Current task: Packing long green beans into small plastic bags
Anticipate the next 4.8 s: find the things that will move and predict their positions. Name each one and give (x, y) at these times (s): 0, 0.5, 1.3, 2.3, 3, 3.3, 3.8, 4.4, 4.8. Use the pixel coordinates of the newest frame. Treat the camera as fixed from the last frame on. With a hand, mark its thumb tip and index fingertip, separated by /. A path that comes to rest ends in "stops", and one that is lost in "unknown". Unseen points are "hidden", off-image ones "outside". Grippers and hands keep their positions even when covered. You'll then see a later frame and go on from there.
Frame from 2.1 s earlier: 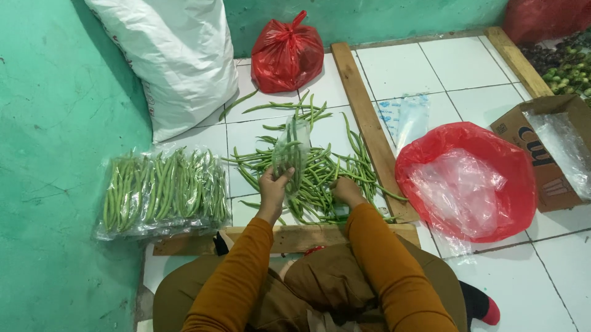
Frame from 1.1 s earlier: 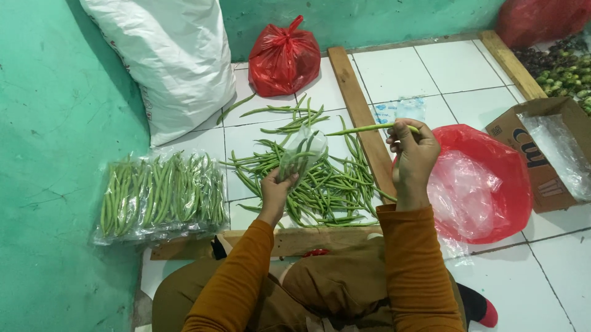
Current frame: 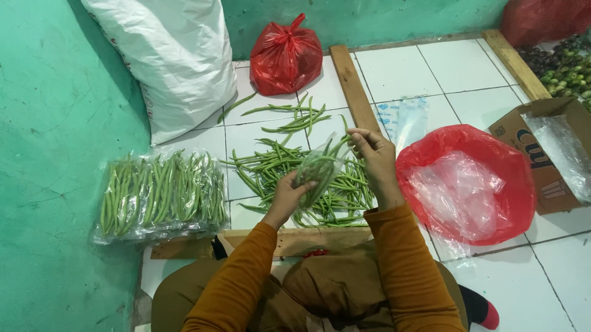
clear plastic bag of green beans: (319, 173) (320, 181) (308, 175) (311, 172) (302, 161) (299, 157) (294, 154) (287, 150) (291, 149)
left hand: (317, 184)/(312, 172) (313, 175)/(319, 171) (302, 168)/(306, 167) (311, 178)/(305, 168) (304, 172)/(300, 167) (302, 171)/(297, 166) (298, 168)/(292, 164) (288, 169)/(280, 160) (291, 170)/(283, 161)
right hand: (353, 133)/(349, 130) (339, 145)/(343, 140) (326, 144)/(327, 132) (303, 169)/(311, 164) (323, 151)/(320, 150) (316, 199)/(319, 186) (323, 187)/(321, 187) (375, 124)/(377, 119) (373, 118)/(371, 113)

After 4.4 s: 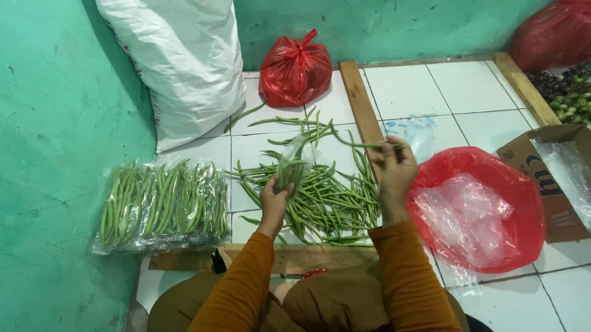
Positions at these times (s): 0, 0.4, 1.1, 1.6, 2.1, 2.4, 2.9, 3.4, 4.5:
clear plastic bag of green beans: (294, 164) (297, 163) (312, 173) (314, 185) (319, 192) (320, 194) (319, 193) (318, 194) (302, 185)
curved long green bean: (362, 145) (359, 140) (337, 149) (335, 156) (328, 170) hidden hidden hidden hidden
left hand: (294, 183)/(285, 173) (296, 184)/(289, 174) (312, 187)/(305, 178) (312, 183)/(310, 179) (320, 203)/(315, 186) (322, 198)/(319, 188) (321, 193)/(320, 186) (322, 193)/(320, 187) (302, 177)/(301, 173)
right hand: (385, 144)/(387, 139) (384, 140)/(383, 135) (357, 149)/(352, 143) (365, 148)/(359, 141) (346, 156)/(345, 150) (349, 157)/(350, 150) (342, 170)/(343, 163) (340, 177)/(339, 171) (308, 182)/(311, 182)

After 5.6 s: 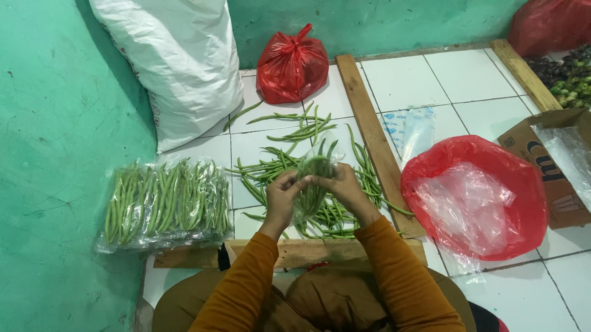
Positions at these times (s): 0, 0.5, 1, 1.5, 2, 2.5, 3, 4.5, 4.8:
clear plastic bag of green beans: (313, 180) (318, 176) (294, 160) (290, 160) (296, 161) (295, 162) (300, 167) (317, 190) (316, 193)
long green bean: hidden hidden hidden hidden hidden (345, 165) (378, 136) hidden hidden
left hand: (311, 178)/(306, 175) (320, 190)/(313, 175) (299, 175)/(293, 169) (292, 173)/(286, 165) (296, 174)/(290, 165) (288, 170)/(288, 164) (293, 171)/(291, 170) (314, 183)/(313, 178) (317, 186)/(316, 180)
right hand: (305, 179)/(311, 174) (310, 171)/(315, 168) (321, 161)/(323, 152) (318, 199)/(317, 184) (315, 191)/(313, 188) (360, 141)/(357, 145) (432, 128)/(423, 125) (337, 154)/(338, 146) (333, 165)/(332, 158)

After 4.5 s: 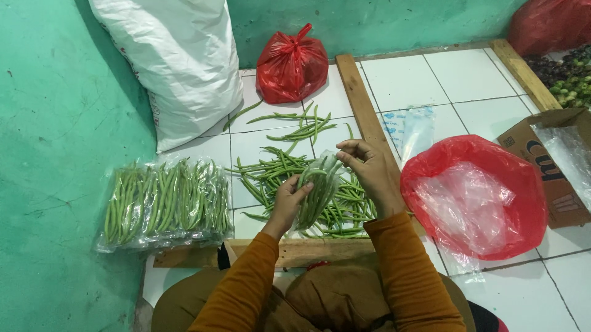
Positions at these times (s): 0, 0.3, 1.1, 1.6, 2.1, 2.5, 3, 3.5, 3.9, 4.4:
clear plastic bag of green beans: (317, 189) (316, 192) (302, 180) (311, 157) (297, 158) (295, 161) (297, 161) (295, 167) (309, 172) (313, 174)
long green bean: hidden hidden hidden hidden hidden hidden hidden (348, 160) (386, 137) (375, 139)
left hand: (313, 183)/(313, 177) (316, 186)/(315, 180) (294, 173)/(291, 161) (313, 187)/(305, 173) (306, 180)/(294, 167) (303, 180)/(288, 165) (302, 181)/(291, 169) (302, 184)/(284, 166) (308, 192)/(299, 177) (310, 186)/(305, 176)
right hand: (336, 153)/(338, 145) (332, 164)/(332, 157) (310, 181)/(316, 178) (313, 174)/(320, 165) (322, 163)/(318, 168) (319, 194)/(318, 190) (316, 201)/(317, 200) (351, 152)/(360, 144) (399, 130)/(456, 123) (370, 138)/(430, 112)

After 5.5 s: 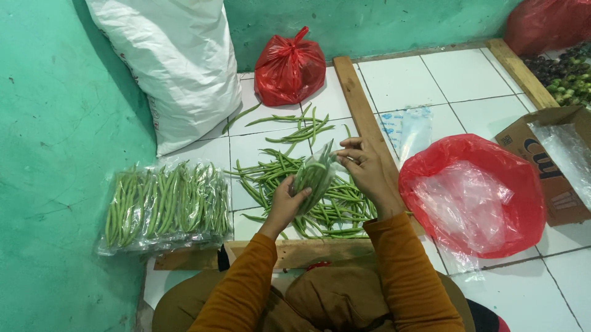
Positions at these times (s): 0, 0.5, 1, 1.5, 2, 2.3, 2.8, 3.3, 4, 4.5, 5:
clear plastic bag of green beans: (314, 180) (300, 175) (303, 185) (268, 187) (184, 192) (173, 200) (174, 201) (167, 200) stops
left hand: (312, 191)/(307, 181) (305, 185)/(295, 175) (300, 185)/(302, 181) (260, 231)/(250, 201) (150, 222)/(137, 217) (136, 234)/(128, 223) (149, 218)/(137, 202) (152, 220)/(145, 205) (191, 197)/(179, 182) (374, 206)/(377, 186) (430, 215)/(433, 204)
right hand: (337, 158)/(333, 153) (339, 159)/(334, 138) (301, 177)/(301, 174) (243, 171)/(243, 155) (162, 166)/(168, 159) (144, 175)/(158, 162) (139, 200)/(136, 180) (144, 204)/(145, 181) (288, 203)/(290, 178) (416, 203)/(430, 186) (435, 208)/(453, 190)

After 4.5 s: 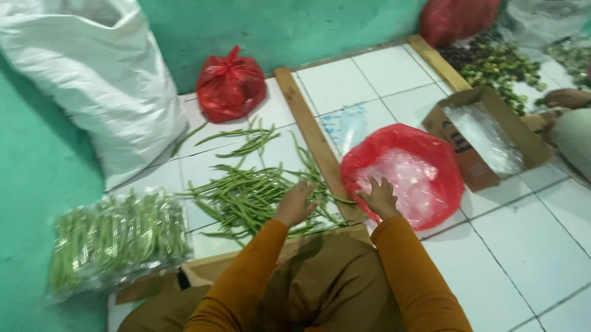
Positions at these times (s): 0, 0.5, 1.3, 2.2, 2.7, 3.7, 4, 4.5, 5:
empty small clear plastic bag: hidden hidden (383, 177) (247, 195) (236, 207) (235, 209) (221, 205) (225, 207) (215, 201)
left hand: (317, 202)/(317, 184) (372, 200)/(375, 190) (375, 186)/(381, 180) (228, 211)/(214, 193) (231, 203)/(231, 202) (233, 212)/(230, 207) (217, 198)/(217, 198) (219, 201)/(217, 200) (223, 203)/(213, 205)
right hand: (358, 192)/(368, 175) (375, 194)/(388, 175) (381, 175)/(382, 169) (248, 183)/(246, 180) (236, 199)/(236, 177) (251, 185)/(251, 178) (244, 214)/(249, 198) (262, 212)/(263, 209) (263, 169)/(267, 166)

